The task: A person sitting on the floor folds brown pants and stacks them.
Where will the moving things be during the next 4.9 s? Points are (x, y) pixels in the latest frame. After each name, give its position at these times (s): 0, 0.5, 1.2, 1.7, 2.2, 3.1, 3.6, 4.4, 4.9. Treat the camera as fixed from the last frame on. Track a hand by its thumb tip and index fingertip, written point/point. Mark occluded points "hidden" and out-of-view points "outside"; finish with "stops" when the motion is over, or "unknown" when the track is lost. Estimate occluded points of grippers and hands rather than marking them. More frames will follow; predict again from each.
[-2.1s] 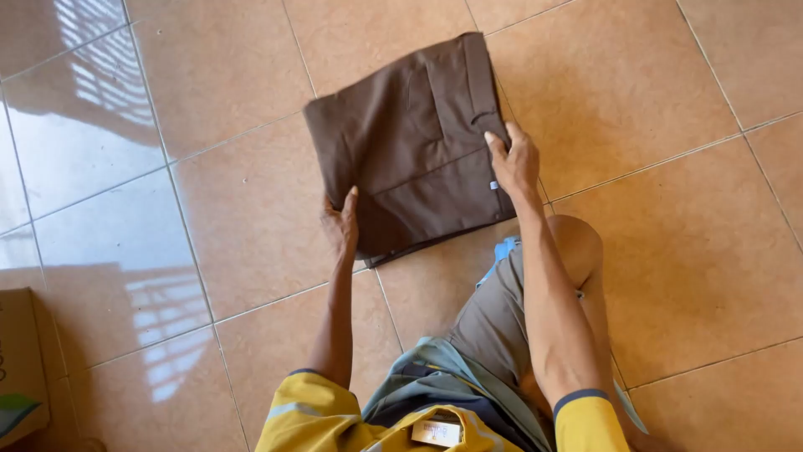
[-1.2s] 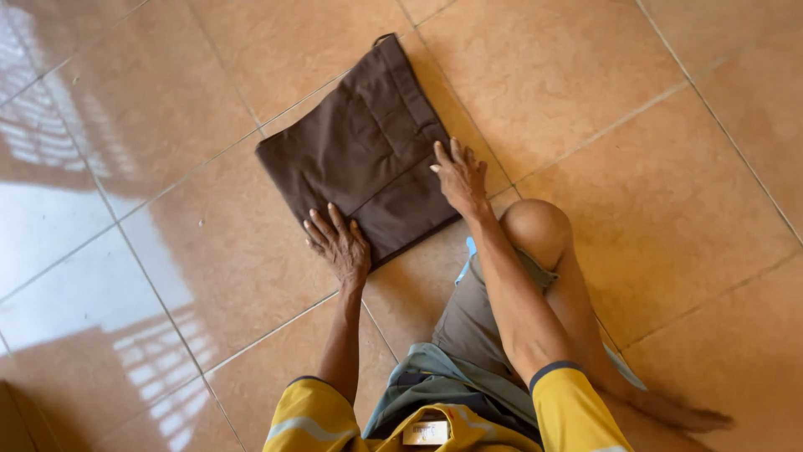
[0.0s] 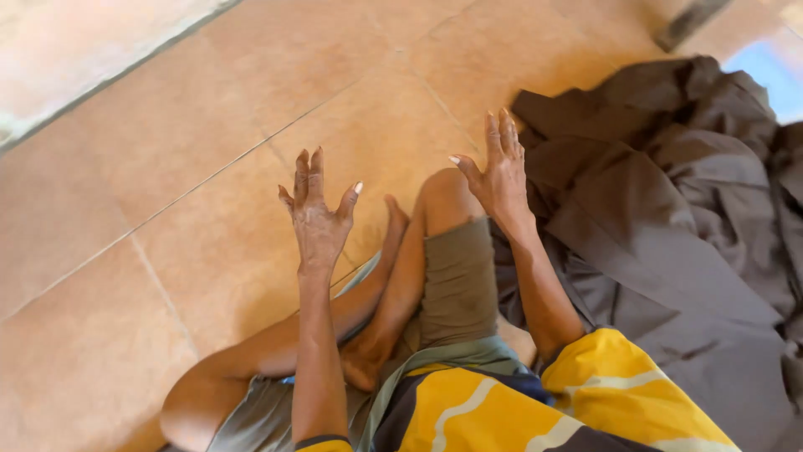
brown pants: (703, 169) (703, 169) (708, 202) (657, 214) (583, 144) (292, 244) (295, 243) (306, 302) (266, 243)
left hand: (361, 185)/(320, 149) (627, 214)/(637, 157) (693, 238)/(636, 228) (568, 203)/(568, 192) (546, 169)/(553, 149) (238, 321)/(202, 328) (348, 299)/(293, 285) (264, 339)/(260, 349) (234, 249)/(187, 243)
right hand: (452, 159)/(487, 116) (658, 249)/(764, 229) (646, 277)/(651, 276) (549, 251)/(574, 231) (568, 200)/(593, 166) (347, 248)/(336, 204) (358, 227)/(369, 193) (317, 377)/(332, 384) (273, 319)/(273, 293)

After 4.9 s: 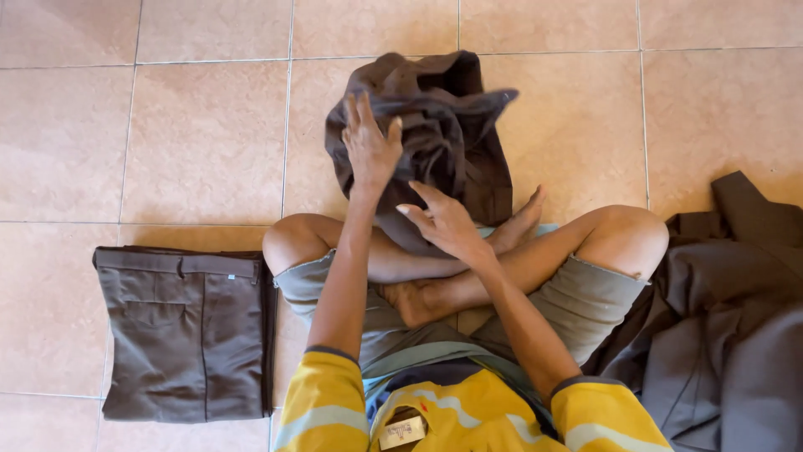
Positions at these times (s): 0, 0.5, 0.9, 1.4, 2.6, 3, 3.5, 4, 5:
brown pants: (424, 138) (392, 130) (381, 132) (393, 149) (387, 160) (376, 153) (392, 150) (397, 146) (409, 152)
left hand: (398, 126)/(365, 94) (338, 177)/(336, 164) (413, 173)/(407, 151) (421, 218)/(416, 199) (331, 149)/(337, 156) (306, 97)/(313, 96) (355, 110)/(358, 112) (391, 101)/(389, 84) (466, 166)/(477, 159)
right hand: (404, 209)/(413, 187) (410, 229)/(408, 215) (404, 233)/(404, 222) (467, 173)/(494, 157) (442, 201)/(452, 195) (455, 191)/(458, 193) (461, 227)/(481, 223) (466, 197)/(473, 192) (482, 186)/(491, 172)

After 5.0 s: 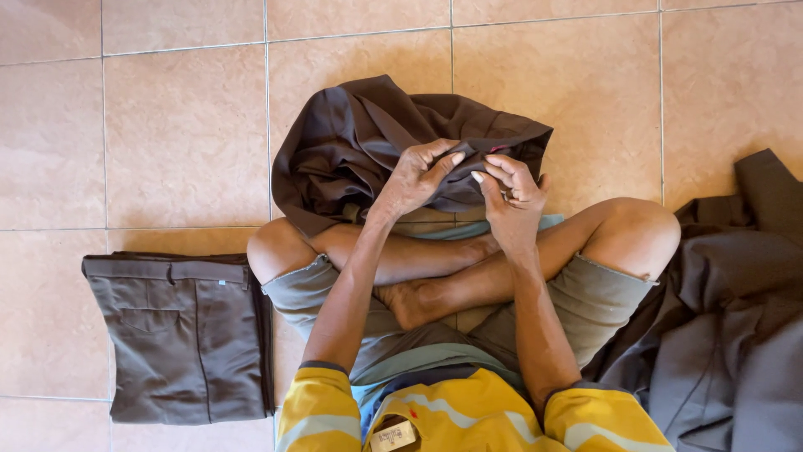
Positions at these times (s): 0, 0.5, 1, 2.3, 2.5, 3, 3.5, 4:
brown pants: (395, 144) (377, 151) (401, 143) (442, 111) (443, 110) (447, 107) (456, 122) (417, 121)
left hand: (459, 158)/(471, 149) (455, 147)/(447, 136) (495, 163)/(497, 155) (289, 156)/(284, 161) (285, 156)/(279, 162) (280, 157)/(271, 162) (256, 165)/(252, 171) (250, 172)/(248, 176)
right hand: (480, 177)/(488, 162) (416, 230)/(411, 227) (377, 203)/(369, 177) (535, 150)/(532, 118) (486, 183)/(487, 177) (547, 149)/(559, 113) (560, 164)/(559, 132) (590, 65)/(587, 53)

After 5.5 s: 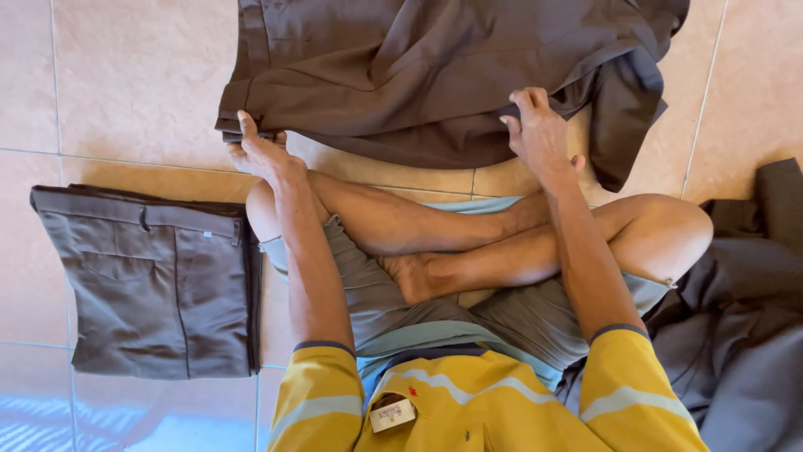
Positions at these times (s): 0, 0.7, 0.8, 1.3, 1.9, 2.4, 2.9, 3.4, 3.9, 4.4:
brown pants: (439, 78) (448, 78) (448, 79) (435, 82) (443, 70) (473, 77) (494, 64) (433, 90) stops
left hand: (238, 110)/(233, 124) (230, 111)/(230, 126) (229, 113)/(232, 127) (224, 118)/(224, 131) (224, 120)/(229, 137) (289, 106)/(239, 106) (461, 103)/(485, 77) (316, 53)/(326, 19) (294, 49)/(305, 18) (272, 62)/(277, 30)
right hand: (504, 122)/(514, 102) (520, 135)/(513, 128) (510, 159)/(508, 162) (524, 130)/(524, 128) (519, 127)/(517, 124) (528, 112)/(523, 112) (524, 111)/(525, 105) (539, 109)/(543, 98) (551, 102)/(554, 108) (579, 102)/(585, 89)

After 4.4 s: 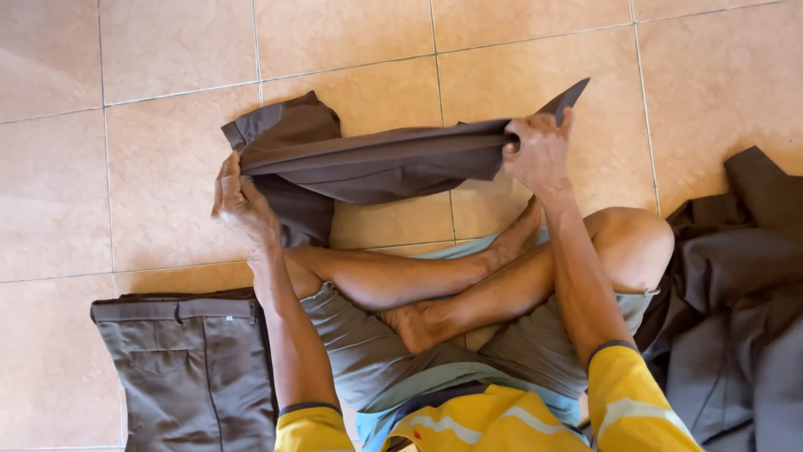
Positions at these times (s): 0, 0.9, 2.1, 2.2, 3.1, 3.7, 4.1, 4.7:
brown pants: (370, 161) (381, 146) (366, 151) (370, 148) (354, 151) (366, 142) stops
left hand: (237, 173)/(235, 151) (324, 204)/(320, 199) (362, 211)/(342, 183) (363, 210)/(342, 182) (399, 181)/(373, 170) (491, 178)/(489, 168) (391, 197)/(386, 183) (380, 210)/(384, 206)
right hand: (512, 144)/(511, 133) (523, 183)/(516, 176) (512, 163)/(514, 133) (535, 157)/(540, 134) (471, 181)/(475, 153) (498, 132)/(511, 135) (517, 132)/(533, 127) (539, 139)/(549, 135)

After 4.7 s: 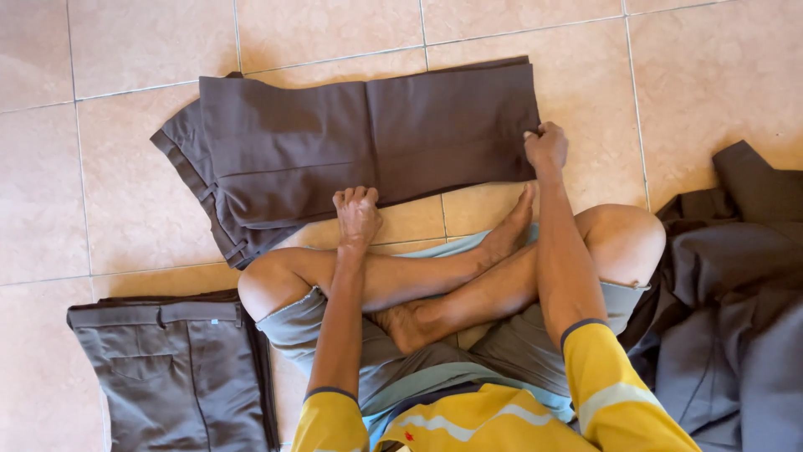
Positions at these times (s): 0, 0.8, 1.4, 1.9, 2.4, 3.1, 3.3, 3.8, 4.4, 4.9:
brown pants: (354, 143) (358, 149) (349, 152) (350, 151) (333, 157) (375, 147) (360, 152) (335, 153) (396, 144) (385, 150)
left hand: (370, 206)/(374, 202) (392, 199)/(378, 186) (393, 209)/(391, 182) (399, 206)/(397, 207) (404, 215)/(399, 204) (406, 211)/(400, 195) (405, 214)/(400, 193) (403, 213)/(395, 200) (403, 209)/(398, 200) (408, 197)/(393, 177)
right hand: (528, 135)/(537, 131) (534, 132)/(549, 136) (512, 126)/(518, 117) (538, 120)/(539, 119) (487, 135)/(508, 132) (549, 144)/(560, 138) (513, 135)/(513, 128) (484, 143)/(493, 141) (470, 177)/(476, 156) (507, 137)/(512, 122)

